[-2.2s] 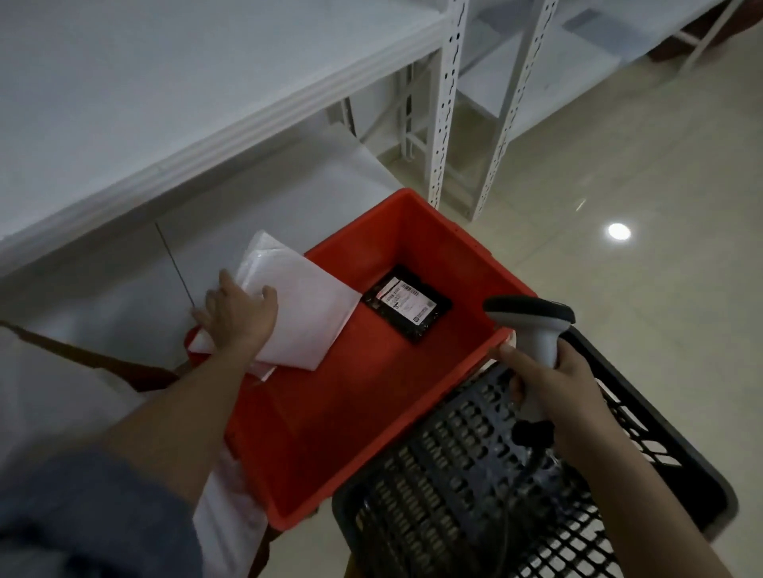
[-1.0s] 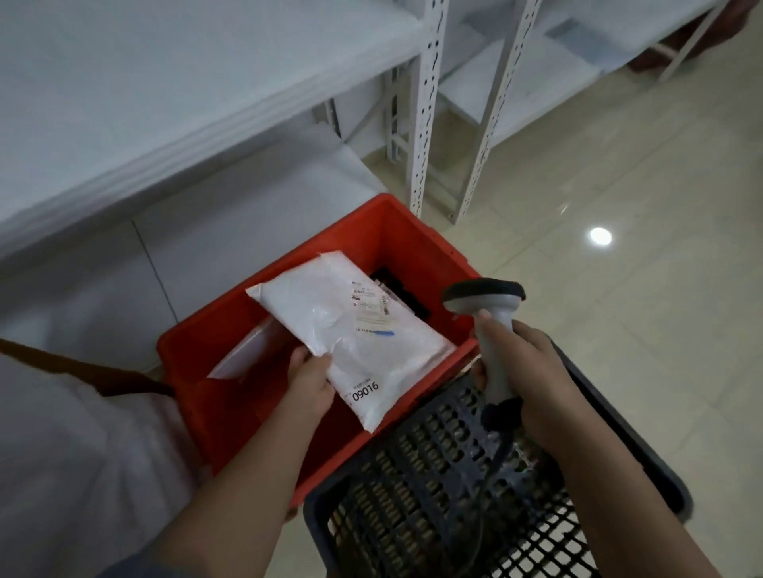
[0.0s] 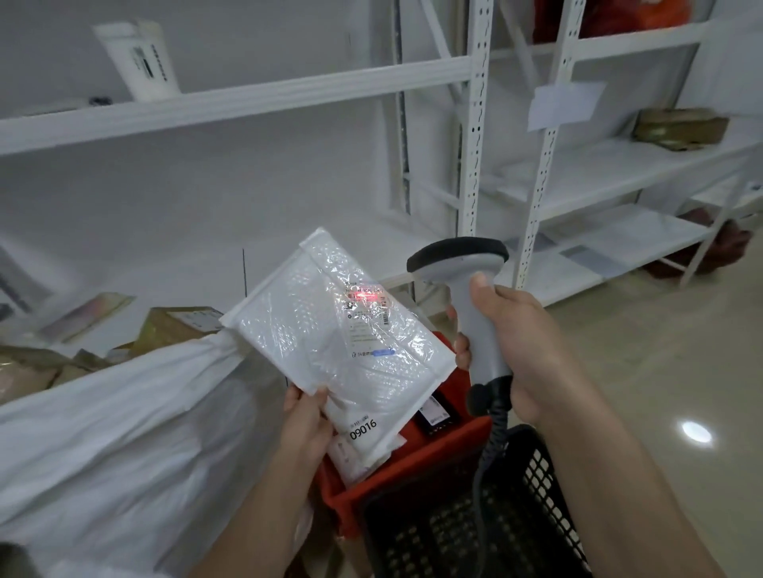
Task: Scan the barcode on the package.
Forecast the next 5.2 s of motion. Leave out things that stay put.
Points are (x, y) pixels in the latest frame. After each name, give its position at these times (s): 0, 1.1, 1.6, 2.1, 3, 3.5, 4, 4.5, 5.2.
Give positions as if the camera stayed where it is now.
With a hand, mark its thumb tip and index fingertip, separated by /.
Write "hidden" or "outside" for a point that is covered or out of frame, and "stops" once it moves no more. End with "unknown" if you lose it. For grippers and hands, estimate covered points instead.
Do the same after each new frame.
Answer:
gray handheld barcode scanner: (470, 298) (127, 237) (62, 219) outside outside outside outside (165, 344) (236, 327)
large white bubble mailer: (340, 337) (131, 271) (92, 237) (78, 270) (60, 352) (51, 371) (47, 369) (7, 353) (7, 353)
large white woven sack: (131, 465) (131, 465) (131, 465) (134, 500) (133, 502) (147, 524) (177, 524) (203, 491) (225, 477)
left hand: (330, 389)/(319, 368) outside outside outside outside outside outside outside outside
right hand: (465, 273)/(446, 298) (60, 264)/(127, 250) (22, 240)/(44, 241) outside outside outside outside (130, 361)/(169, 352) (199, 344)/(236, 335)

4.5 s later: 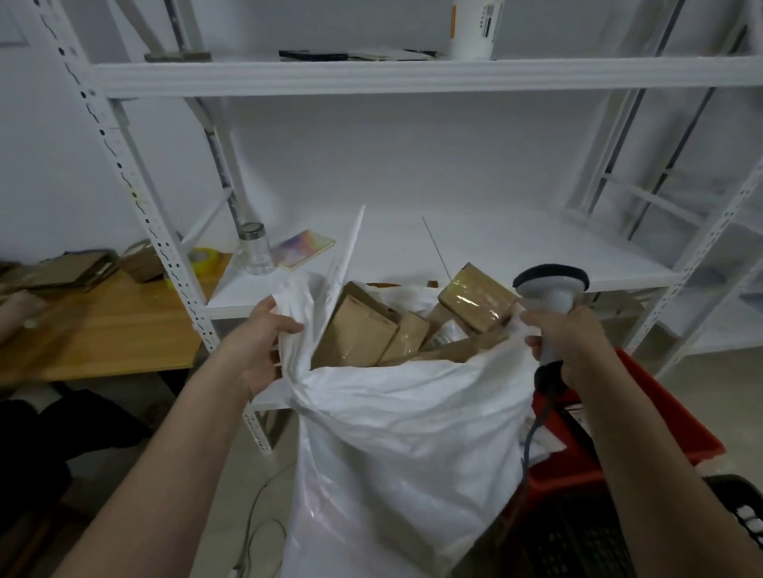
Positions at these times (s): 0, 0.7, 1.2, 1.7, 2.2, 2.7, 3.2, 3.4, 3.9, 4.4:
gray handheld barcode scanner: (552, 305) (613, 306) (640, 371) outside (679, 447) (687, 445) outside outside outside outside
small white plastic mailer: (542, 441) (542, 441) (542, 441) (542, 441) (519, 438) (530, 436) (612, 363) (618, 346) (604, 326) (585, 309)
large white woven sack: (405, 435) (404, 427) (364, 409) stops
left hand: (302, 329)/(299, 299) (321, 310)/(304, 317) (548, 347)/(536, 302) (673, 422)/(669, 395) (527, 440)/(511, 422) (534, 429)/(523, 426) (640, 381)/(622, 377) (656, 366)/(644, 361) (660, 350)/(635, 345) (645, 337)/(616, 330)
right hand: (519, 313)/(536, 312) (573, 313)/(596, 313) (600, 373)/(603, 379) outside (656, 438)/(661, 438) (666, 438)/(671, 439) outside outside outside outside

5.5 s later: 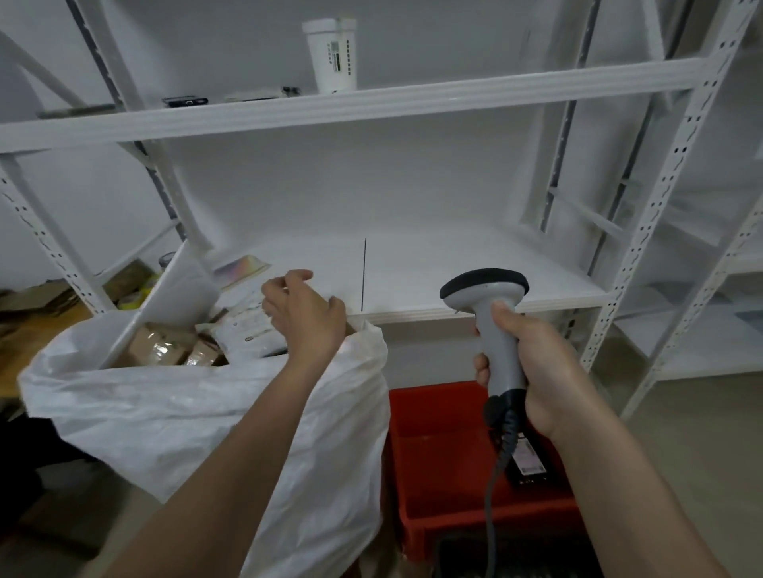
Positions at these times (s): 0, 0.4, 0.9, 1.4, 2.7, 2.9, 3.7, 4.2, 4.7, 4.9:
gray handheld barcode scanner: (494, 324) (636, 399) (607, 465) (608, 486) (564, 342) (519, 330) (335, 321) (390, 327) (395, 341) (401, 314)
small black labeled mailer: (525, 455) (525, 455) (525, 455) (512, 456) (429, 311) (404, 295) (207, 284) (215, 336) (224, 350) (226, 352)
large white woven sack: (227, 441) (227, 441) (227, 441) (227, 441) (227, 441) (227, 441) (227, 441) (227, 441) (246, 436) (249, 434)
left hand: (330, 298)/(305, 275) (485, 366)/(478, 346) (521, 464)/(522, 462) (513, 470)/(513, 473) (395, 349)/(405, 330) (363, 336)/(374, 315) (169, 306)/(173, 291) (219, 316)/(223, 306) (234, 312)/(243, 317) (250, 313)/(258, 305)
right hand: (486, 302)/(474, 320) (630, 376)/(606, 394) (611, 451)/(595, 457) (611, 474)/(594, 478) (550, 303)/(523, 330) (506, 282)/(477, 323) (289, 310)/(312, 315) (362, 334)/(376, 330) (366, 349)/(377, 351) (372, 329)/(397, 318)

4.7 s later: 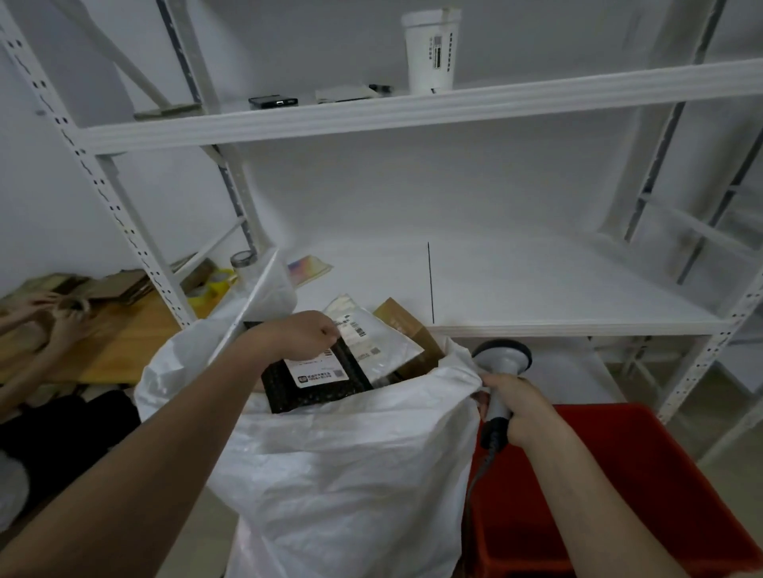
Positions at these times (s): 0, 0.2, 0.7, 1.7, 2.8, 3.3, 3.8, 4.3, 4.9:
gray handheld barcode scanner: (501, 372) (510, 342) (501, 326) (536, 251) (505, 237) (489, 270) (390, 341) (394, 338) (325, 322)
small black labeled mailer: (312, 367) (314, 369) (352, 331) stops
large white woven sack: (340, 465) (344, 462) (359, 428) (424, 363) (377, 357) (304, 401) (276, 442) (251, 447) (202, 407)
left hand: (334, 333)/(338, 336) (349, 334)/(353, 323) (392, 304)/(399, 287) (434, 282)/(428, 285) (355, 215)/(356, 207) (211, 254)/(213, 259) (179, 355)/(190, 356) (176, 324)/(180, 338) (181, 270)/(191, 259)
right hand: (470, 380)/(476, 380) (478, 358)/(502, 346) (477, 327)/(491, 327) (513, 268)/(515, 259) (476, 241)/(490, 237) (446, 263)/(495, 263) (351, 343)/(391, 337) (360, 336)/(398, 330) (298, 316)/(341, 311)

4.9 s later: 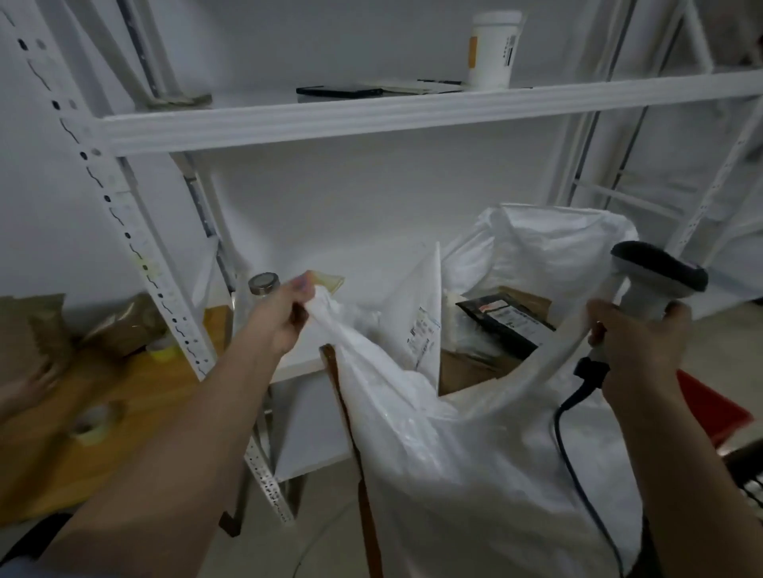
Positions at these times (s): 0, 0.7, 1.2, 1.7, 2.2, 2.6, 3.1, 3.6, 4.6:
gray handheld barcode scanner: (646, 298) (709, 281) (701, 290) (724, 276) outside outside outside outside (578, 251)
large white woven sack: (489, 435) (484, 406) (480, 397) (520, 416) (483, 406) (386, 332) stops
left hand: (315, 296)/(314, 281) (363, 277)/(368, 279) (341, 235)/(346, 232) (332, 213)/(345, 211) (578, 384)/(556, 351) (572, 259)/(568, 215) outside (740, 245)/(732, 237) (553, 267)/(542, 261)
right hand: (594, 302)/(643, 286) (641, 282)/(706, 270) (643, 272)/(707, 275) (658, 278)/(704, 266) outside outside outside outside (580, 266)/(583, 252)

